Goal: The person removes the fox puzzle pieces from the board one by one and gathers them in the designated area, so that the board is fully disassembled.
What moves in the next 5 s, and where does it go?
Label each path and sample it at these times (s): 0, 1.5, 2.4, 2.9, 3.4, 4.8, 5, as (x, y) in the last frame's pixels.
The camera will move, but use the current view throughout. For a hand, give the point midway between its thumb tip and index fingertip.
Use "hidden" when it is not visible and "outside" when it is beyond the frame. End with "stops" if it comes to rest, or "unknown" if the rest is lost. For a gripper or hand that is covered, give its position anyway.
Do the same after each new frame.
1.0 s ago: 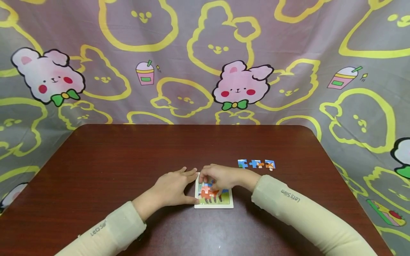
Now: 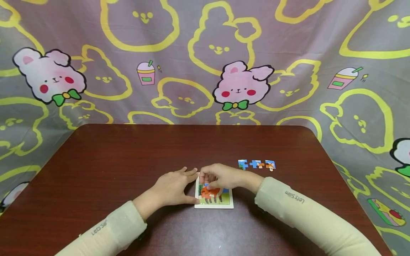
puzzle piece with green tree and orange fur: (204, 189) (232, 176) (245, 176) (246, 176) (246, 176) hidden hidden
right hand: (204, 188) (232, 175) (246, 174) (246, 174) (246, 172) (215, 186) (215, 186)

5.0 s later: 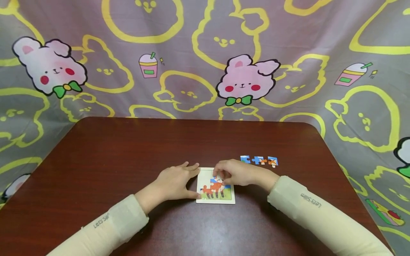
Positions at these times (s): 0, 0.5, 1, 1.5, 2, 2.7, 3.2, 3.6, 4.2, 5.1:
puzzle piece with orange fox body and blue sky: (216, 184) (216, 184) (216, 184) (215, 184) (219, 182) (233, 179) (249, 174) (261, 170) (266, 171) (265, 174)
right hand: (217, 182) (217, 181) (215, 180) (215, 180) (218, 176) (233, 173) (248, 168) (262, 164) (266, 167) (266, 168)

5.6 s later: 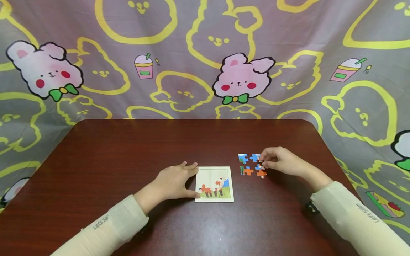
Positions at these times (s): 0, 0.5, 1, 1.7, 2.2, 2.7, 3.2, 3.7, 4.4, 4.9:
puzzle piece with white fox cheek and blue sky: (224, 182) (224, 182) (224, 182) (224, 183) (223, 182) (224, 183) (228, 181) (235, 178) (253, 169) (266, 166)
right hand: (261, 164) (240, 170) (224, 182) (222, 185) (222, 184) (223, 183) (228, 181) (235, 178) (254, 168) (266, 165)

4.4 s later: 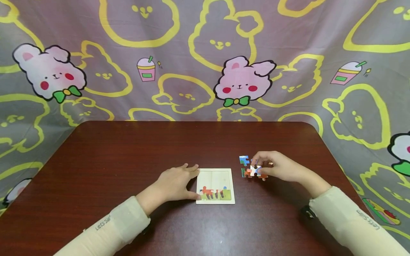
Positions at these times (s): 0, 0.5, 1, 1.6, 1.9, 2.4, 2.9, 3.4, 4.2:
puzzle piece with white fox cheek and blue sky: (254, 171) (267, 168) (275, 170) stops
right hand: (255, 170) (267, 166) (275, 169) (275, 170) (276, 170) (271, 167) (243, 172) (217, 187) (209, 192)

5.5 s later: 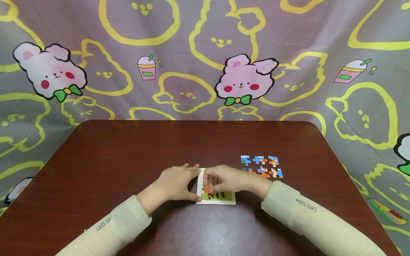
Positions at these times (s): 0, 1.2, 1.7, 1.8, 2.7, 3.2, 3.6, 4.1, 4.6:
puzzle piece with fox tail and grass: (206, 193) (219, 185) (235, 181) (239, 181) (251, 185) (252, 187) (251, 187) (252, 192) (252, 192)
right hand: (207, 191) (220, 182) (236, 176) (240, 176) (251, 181) (253, 184) (252, 182) (242, 180) (220, 189)

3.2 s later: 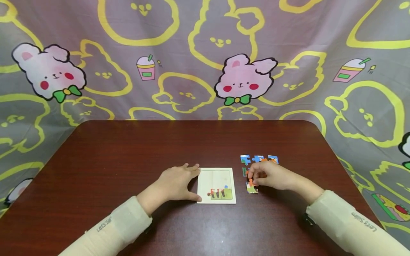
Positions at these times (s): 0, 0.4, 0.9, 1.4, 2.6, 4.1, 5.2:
puzzle piece with dark fox legs and grass: (217, 194) (217, 194) (217, 194) (217, 194) (216, 194) (219, 189) (251, 185)
right hand: (252, 183) (252, 181) (241, 179) (220, 189) (217, 195) (218, 188) (249, 182)

